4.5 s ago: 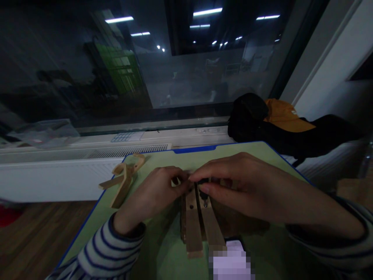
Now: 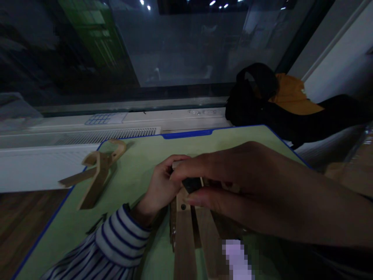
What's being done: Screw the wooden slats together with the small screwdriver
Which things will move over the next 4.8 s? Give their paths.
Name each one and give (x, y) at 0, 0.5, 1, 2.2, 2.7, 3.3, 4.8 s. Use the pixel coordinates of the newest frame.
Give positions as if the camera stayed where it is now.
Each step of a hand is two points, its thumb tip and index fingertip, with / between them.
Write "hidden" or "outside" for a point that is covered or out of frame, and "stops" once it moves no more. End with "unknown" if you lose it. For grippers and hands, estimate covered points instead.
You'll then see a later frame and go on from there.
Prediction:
small black screwdriver: (192, 185) (196, 181) (201, 184) stops
right hand: (189, 204)/(167, 187) (193, 194)/(172, 180) (200, 183)/(188, 182) (197, 201)/(174, 200) (201, 200)/(162, 189) (195, 196)/(179, 204) (198, 193)/(182, 195)

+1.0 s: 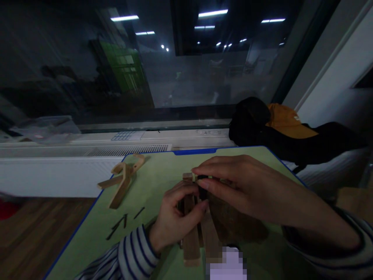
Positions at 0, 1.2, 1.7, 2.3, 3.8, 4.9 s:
left hand: (202, 201)/(203, 195) (207, 206)/(210, 204) (208, 205)/(208, 202) (205, 208)/(211, 201) (206, 203)/(210, 204) (204, 201)/(204, 202)
right hand: (202, 185)/(195, 186) (200, 197)/(185, 195) (202, 193)/(179, 186) (199, 193)/(189, 198) (201, 192)/(190, 194) (199, 189)/(188, 191)

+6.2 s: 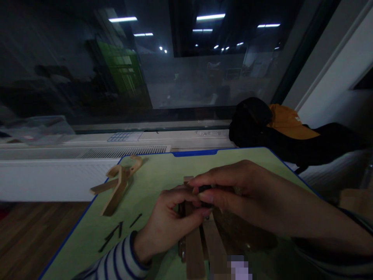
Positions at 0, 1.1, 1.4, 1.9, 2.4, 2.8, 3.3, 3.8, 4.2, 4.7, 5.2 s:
right hand: (203, 197)/(197, 210) (205, 197)/(184, 192) (203, 197)/(185, 195) (201, 198)/(190, 197) (205, 196)/(186, 195) (201, 197)/(190, 200) (202, 194)/(187, 186) (201, 196)/(190, 198) (200, 196)/(190, 194) (206, 193)/(185, 185) (202, 195)/(188, 193)

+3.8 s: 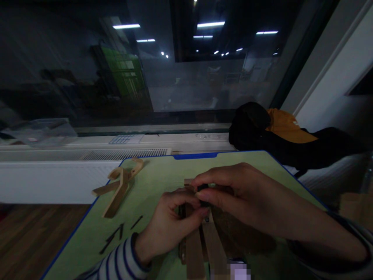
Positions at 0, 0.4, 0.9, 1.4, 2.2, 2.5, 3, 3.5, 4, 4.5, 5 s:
left hand: (205, 209)/(205, 213) (205, 209)/(208, 210) (203, 207)/(201, 210) (203, 208)/(204, 215) (205, 209)/(205, 213) (205, 209)/(209, 216) (206, 212)/(212, 212) (204, 210)/(206, 210) (205, 216)/(209, 218) (205, 215)/(206, 217) (208, 215)/(211, 215)
right hand: (200, 197)/(190, 200) (200, 197)/(190, 196) (205, 194)/(186, 188) (201, 197)/(189, 195) (205, 198)/(186, 193) (201, 200)/(191, 201) (201, 205)/(196, 207) (202, 200)/(186, 198) (199, 207)/(189, 205) (200, 206)/(188, 200) (200, 205)/(191, 206)

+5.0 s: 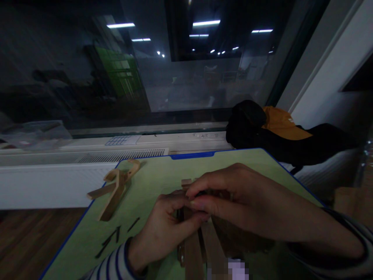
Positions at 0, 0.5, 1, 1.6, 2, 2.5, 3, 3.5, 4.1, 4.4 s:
right hand: (195, 205)/(187, 206) (193, 206)/(201, 211) (193, 203)/(186, 201) (196, 206)/(196, 211) (195, 206)/(198, 211) (196, 201)/(186, 203) (196, 203)/(194, 201) (198, 202)/(187, 194) (197, 202)/(193, 204) (197, 203)/(199, 202)

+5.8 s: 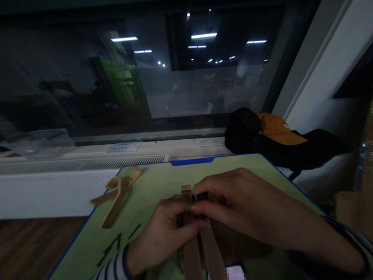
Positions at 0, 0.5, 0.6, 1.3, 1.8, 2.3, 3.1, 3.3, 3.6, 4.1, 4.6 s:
left hand: (205, 221)/(210, 217) (203, 218)/(209, 219) (203, 217)/(211, 218) (203, 220)/(208, 218) (202, 216)/(204, 220) (203, 217)/(210, 226) (203, 216)/(208, 218) (204, 216)/(212, 217) (203, 216)/(215, 216) (201, 215)/(200, 221) (203, 217)/(211, 220)
right hand: (196, 208)/(194, 206) (195, 207)/(184, 201) (195, 206)/(185, 201) (196, 206)/(194, 206) (195, 202)/(182, 200) (197, 203)/(193, 204) (197, 203)/(190, 208) (197, 202)/(199, 212) (201, 204)/(193, 205) (196, 203)/(184, 194) (199, 202)/(186, 196)

